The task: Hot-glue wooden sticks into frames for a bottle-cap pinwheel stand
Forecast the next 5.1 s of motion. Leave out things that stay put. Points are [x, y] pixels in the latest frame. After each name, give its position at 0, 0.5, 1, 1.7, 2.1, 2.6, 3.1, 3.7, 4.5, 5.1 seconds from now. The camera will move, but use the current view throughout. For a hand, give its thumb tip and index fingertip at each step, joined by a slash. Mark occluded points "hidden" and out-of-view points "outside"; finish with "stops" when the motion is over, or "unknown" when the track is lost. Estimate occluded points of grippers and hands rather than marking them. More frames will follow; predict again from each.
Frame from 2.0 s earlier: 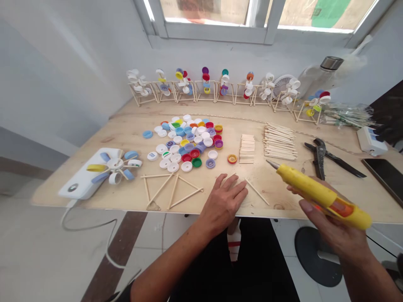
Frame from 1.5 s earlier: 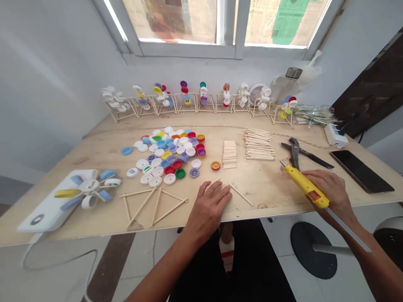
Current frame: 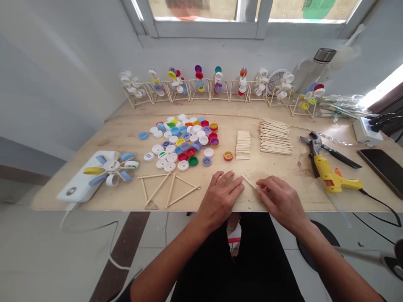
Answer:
left hand: [237, 192]/[243, 189] [237, 192]/[243, 188] [237, 192]/[243, 188] [236, 191]/[243, 188] [236, 191]/[244, 188] [235, 190]/[244, 188] [236, 191]/[243, 188] [238, 193]/[243, 188] [235, 191]/[243, 187] [228, 193]/[232, 193]
right hand: [261, 190]/[259, 188] [255, 184]/[253, 186] [254, 183]/[252, 185] [254, 183]/[253, 186] [254, 184]/[253, 187] [256, 183]/[251, 184] [255, 184]/[252, 186] [254, 184]/[253, 186] [258, 186]/[254, 185] [269, 189]/[263, 187]

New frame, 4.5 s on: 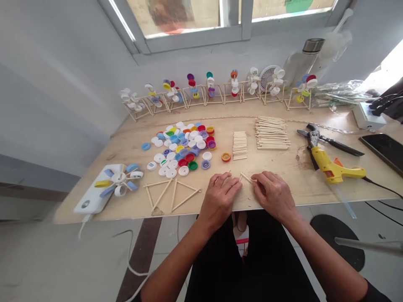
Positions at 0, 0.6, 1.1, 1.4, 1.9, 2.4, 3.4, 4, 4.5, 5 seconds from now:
left hand: [234, 190]/[242, 186] [226, 193]/[230, 192] [229, 199]/[232, 201] [230, 199]/[232, 201] [231, 201]/[234, 202] [230, 200]/[233, 202] [225, 196]/[229, 197] [225, 196]/[228, 196] [224, 196]/[228, 196] [220, 194]/[225, 194]
right hand: [256, 183]/[253, 182] [267, 185]/[262, 184] [268, 192]/[266, 196] [267, 193]/[265, 195] [268, 193]/[265, 195] [268, 192]/[267, 196] [270, 192]/[267, 194] stops

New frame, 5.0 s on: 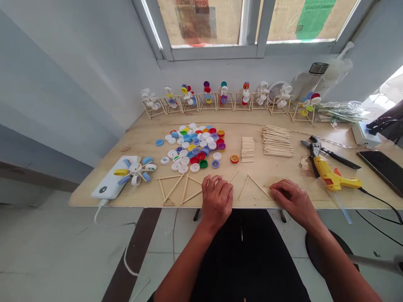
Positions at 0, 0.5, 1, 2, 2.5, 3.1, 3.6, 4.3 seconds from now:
thin wooden stick: [231, 180] [231, 180] [229, 182] [253, 198] [251, 195] [250, 195] [251, 196] [257, 195]
left hand: [229, 190]/[234, 191] [229, 189]/[232, 190] [226, 186]/[225, 188] [246, 198]/[246, 204] [235, 197]/[239, 196] [238, 196]/[241, 198] stops
right hand: [272, 191]/[270, 193] [283, 169]/[281, 171] [276, 171]/[274, 172] [265, 197]/[259, 196] [267, 195]/[263, 195] [264, 196]/[260, 196] [264, 195]/[260, 196] [277, 198]/[273, 195]

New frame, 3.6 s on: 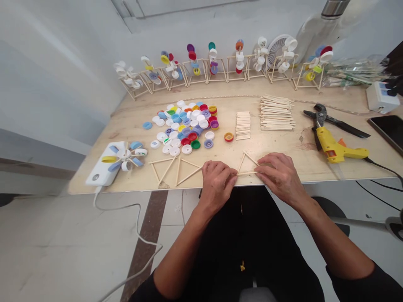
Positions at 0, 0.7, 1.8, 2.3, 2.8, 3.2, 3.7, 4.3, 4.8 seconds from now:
right hand: [260, 173]/[256, 173] [274, 174]/[270, 172] [272, 172]/[270, 172] stops

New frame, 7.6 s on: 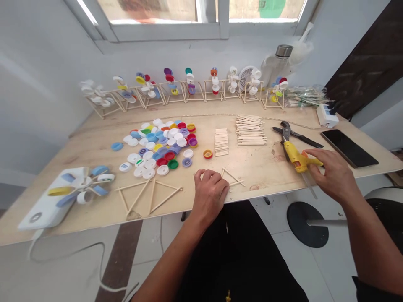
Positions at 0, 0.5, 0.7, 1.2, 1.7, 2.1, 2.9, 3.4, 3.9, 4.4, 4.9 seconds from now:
yellow hot glue gun: [296, 158] [295, 157] [309, 151] [278, 191] [271, 191] [270, 190] [272, 190] [295, 185] [282, 194] [283, 198] [274, 203]
right hand: [310, 164]/[302, 154] [302, 164]/[298, 154] [307, 164]/[306, 152] [276, 203]/[275, 203] [270, 201]/[274, 203] [269, 200]/[275, 203] [271, 201]/[277, 204] [287, 198]/[286, 194] [277, 205]/[282, 207] [276, 211]/[276, 208] [270, 215]/[273, 217]

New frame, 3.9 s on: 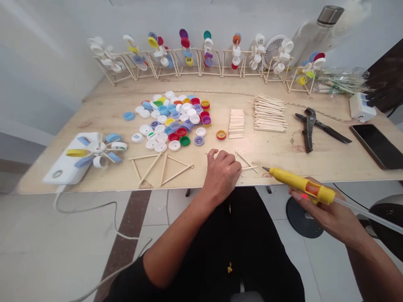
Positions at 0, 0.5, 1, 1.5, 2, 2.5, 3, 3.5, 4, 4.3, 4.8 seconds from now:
yellow hot glue gun: [303, 185] [305, 190] [294, 193] [264, 192] [255, 189] [255, 188] [256, 186] [256, 188] [256, 189] [262, 189] [311, 184]
right hand: [295, 196]/[298, 199] [293, 201]/[291, 198] [286, 204]/[288, 207] [261, 201]/[266, 204] [253, 197]/[259, 200] [254, 197]/[262, 201] [254, 195]/[262, 200] [253, 196]/[262, 200] [254, 197]/[263, 201] [258, 200]/[265, 203] [293, 192]/[291, 184]

